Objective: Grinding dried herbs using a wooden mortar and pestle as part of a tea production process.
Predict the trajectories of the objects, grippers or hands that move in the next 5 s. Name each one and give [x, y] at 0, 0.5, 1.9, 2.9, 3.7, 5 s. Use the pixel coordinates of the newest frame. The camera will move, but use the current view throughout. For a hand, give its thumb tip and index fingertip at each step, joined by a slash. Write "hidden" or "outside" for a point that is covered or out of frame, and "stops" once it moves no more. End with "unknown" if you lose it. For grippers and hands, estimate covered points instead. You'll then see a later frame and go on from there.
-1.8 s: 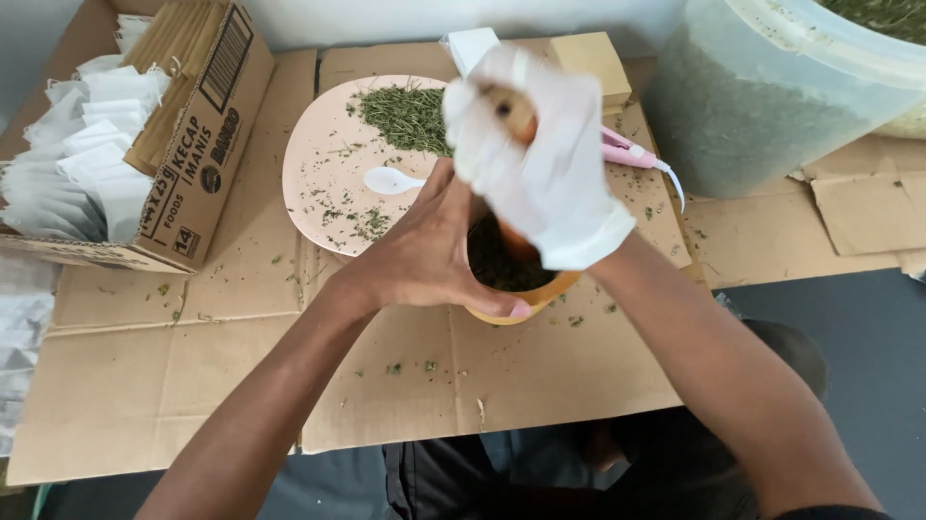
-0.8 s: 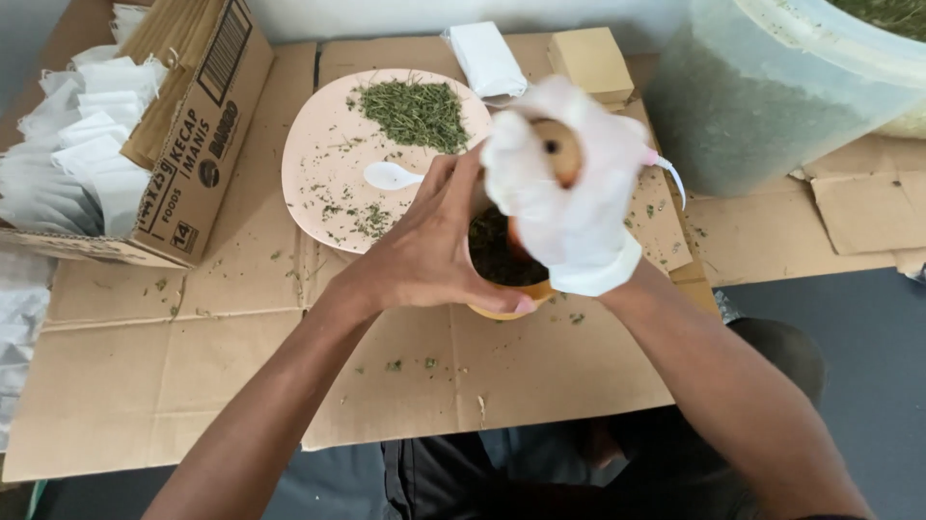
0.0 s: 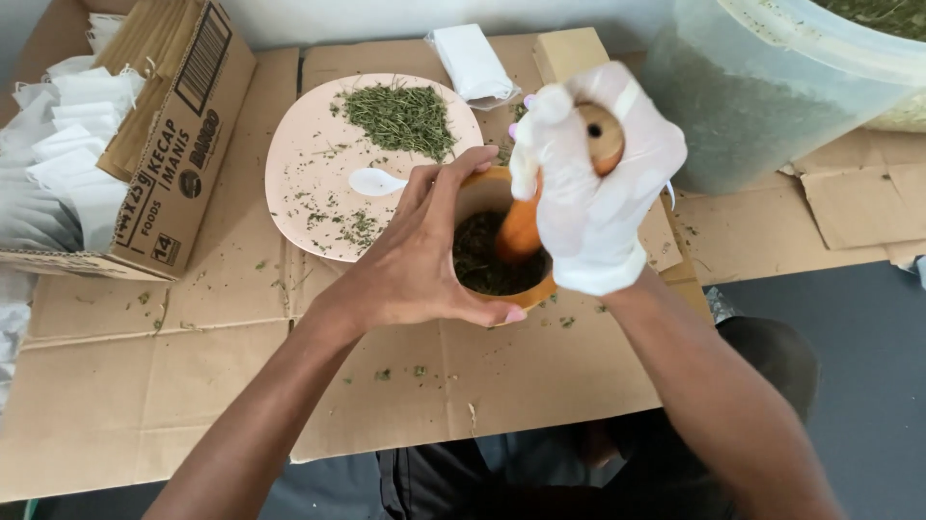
orange wooden pestle: [550, 202] [529, 219] [555, 225] [530, 184] [510, 201] [512, 200]
wooden mortar with herbs: [506, 248] [509, 247] [518, 251] [518, 249] [528, 252] [525, 256]
left hand: [516, 321]/[494, 154] [518, 321]/[489, 153] [525, 322]/[503, 150] [521, 319]/[498, 154] [539, 318]/[492, 176] [535, 323]/[500, 164]
right hand: [552, 86]/[550, 126] [513, 116]/[518, 189] [539, 127]/[553, 192] [495, 66]/[514, 127] [455, 125]/[469, 175] [450, 120]/[470, 144]

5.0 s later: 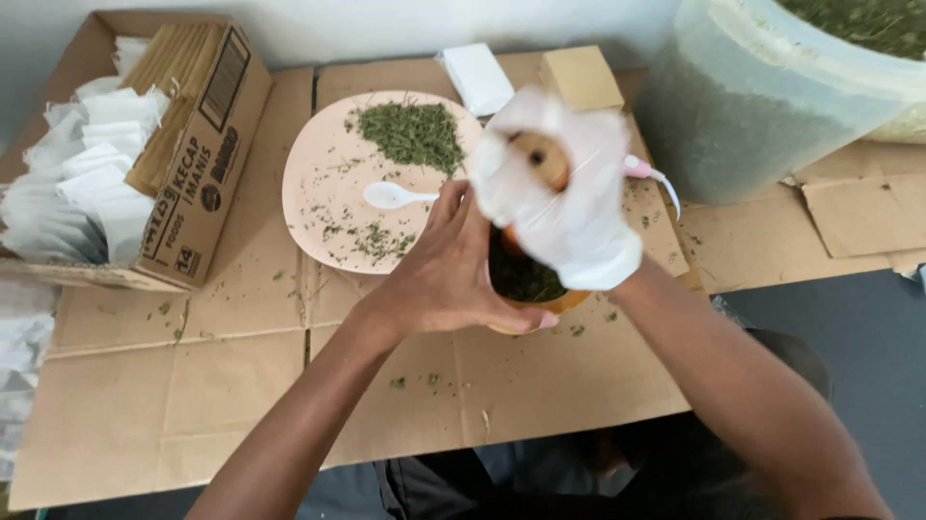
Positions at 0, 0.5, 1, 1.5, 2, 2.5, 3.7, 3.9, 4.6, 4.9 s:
orange wooden pestle: [531, 209] [569, 198] [544, 217] [572, 178] [538, 209] [579, 190] [552, 200] [560, 194] [575, 176] [533, 203]
left hand: [549, 328]/[514, 175] [545, 329]/[522, 153] [548, 328]/[491, 236] [546, 328]/[516, 153] [551, 324]/[511, 214] [544, 328]/[524, 157] [549, 329]/[511, 193] [548, 329]/[513, 173] [550, 331]/[521, 164] [552, 327]/[505, 175]
right hand: [474, 135]/[491, 157] [594, 106]/[579, 138] [528, 109]/[523, 154] [527, 66]/[532, 99] [517, 132]/[514, 163] [646, 77]/[624, 139] [491, 137]/[519, 173] [508, 137]/[528, 151] [543, 51]/[556, 97] [509, 110]/[513, 141]

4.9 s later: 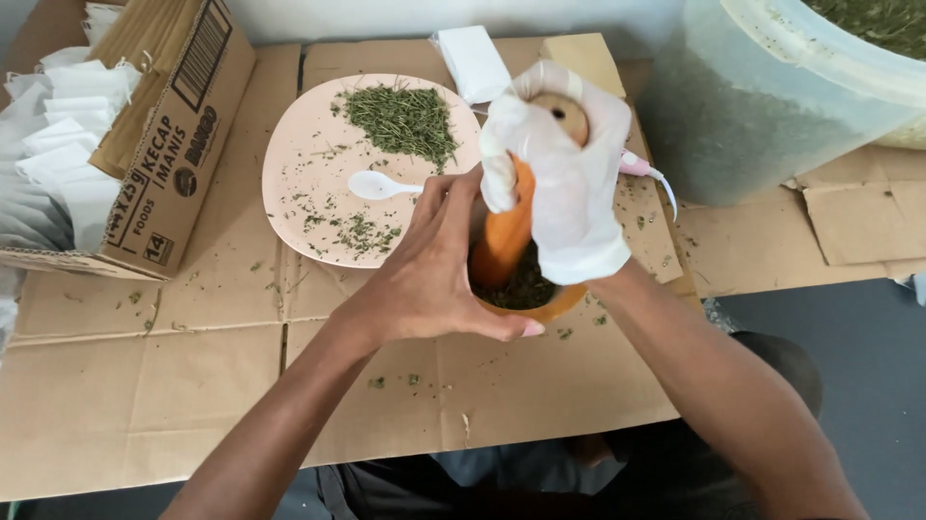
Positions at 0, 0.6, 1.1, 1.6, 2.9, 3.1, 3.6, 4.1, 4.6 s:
orange wooden pestle: [518, 207] [534, 215] [530, 205] [539, 225] [519, 238] [532, 228] [507, 229] [522, 214] [539, 230]
left hand: [536, 335]/[494, 172] [531, 334]/[506, 165] [534, 335]/[501, 180] [532, 334]/[493, 210] [528, 334]/[497, 177] [529, 334]/[482, 238] [527, 329]/[498, 219] [527, 333]/[504, 175] [526, 336]/[511, 173]
right hand: [494, 105]/[498, 139] [534, 106]/[545, 139] [516, 126]/[525, 166] [487, 144]/[496, 169] [461, 172]/[474, 172] [487, 136]/[498, 169] [489, 137]/[492, 182] [527, 108]/[526, 158] [506, 163]/[514, 176]

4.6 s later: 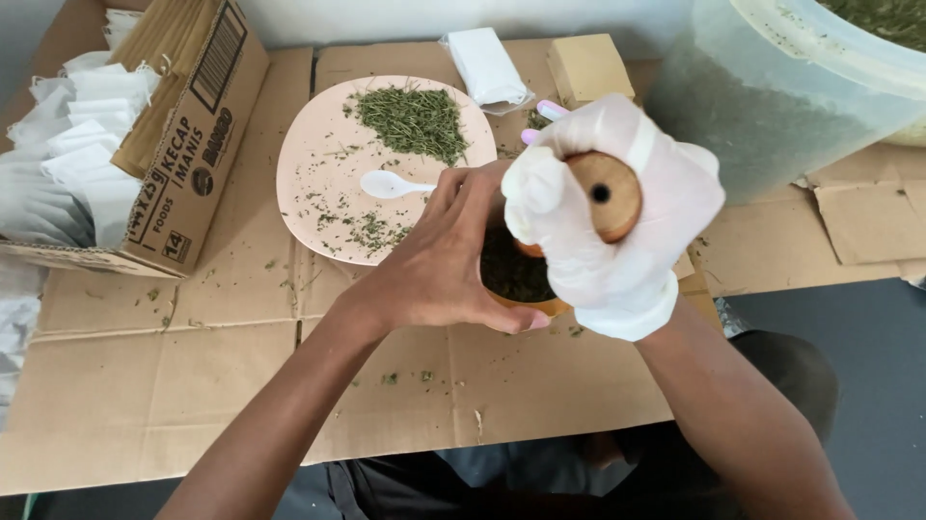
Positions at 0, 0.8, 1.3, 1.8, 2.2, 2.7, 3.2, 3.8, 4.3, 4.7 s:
orange wooden pestle: [561, 220] [534, 170] [548, 182] [521, 213] [561, 199] [558, 215] [462, 231] [409, 272] [435, 249] [416, 241]
wooden mortar with herbs: [535, 257] [538, 257] [536, 257] [533, 259] [539, 257] [538, 273] [453, 291] [432, 294] [436, 287] [446, 293]
left hand: [543, 330]/[526, 169] [541, 328]/[512, 211] [539, 323]/[522, 170] [542, 325]/[520, 182] [544, 329]/[523, 169] [531, 349]/[519, 186] [449, 366]/[427, 188] [448, 361]/[423, 205] [453, 357]/[418, 182] [473, 360]/[393, 167]
right hand: [531, 152]/[536, 168] [467, 54]/[498, 141] [546, 58]/[561, 124] [481, 146]/[487, 170] [538, 98]/[548, 155] [501, 92]/[522, 138] [389, 103]/[448, 177] [340, 191]/[375, 236] [376, 136]/[398, 184] [397, 139]/[430, 189]

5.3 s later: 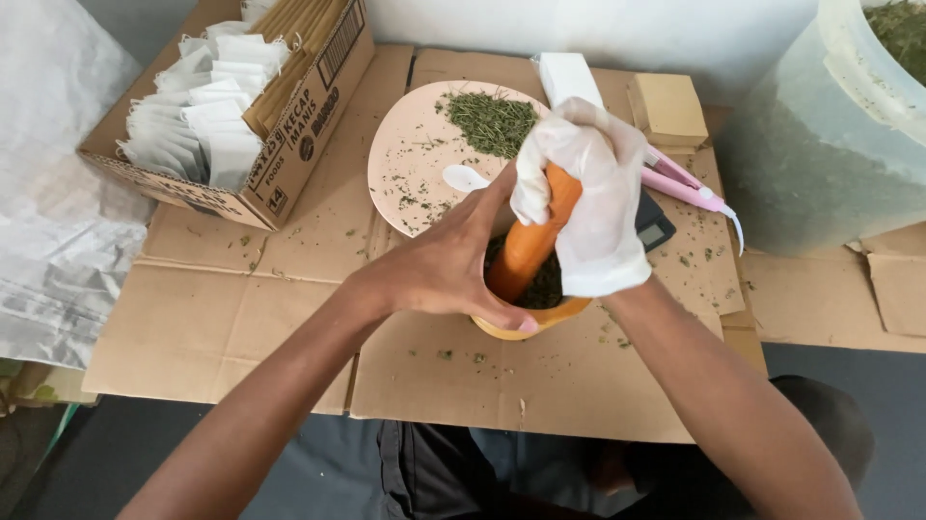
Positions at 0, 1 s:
orange wooden pestle: [540, 221] [584, 246]
left hand: [538, 329]/[528, 151] [539, 327]/[506, 149]
right hand: [541, 135]/[553, 173] [570, 184]/[574, 209]

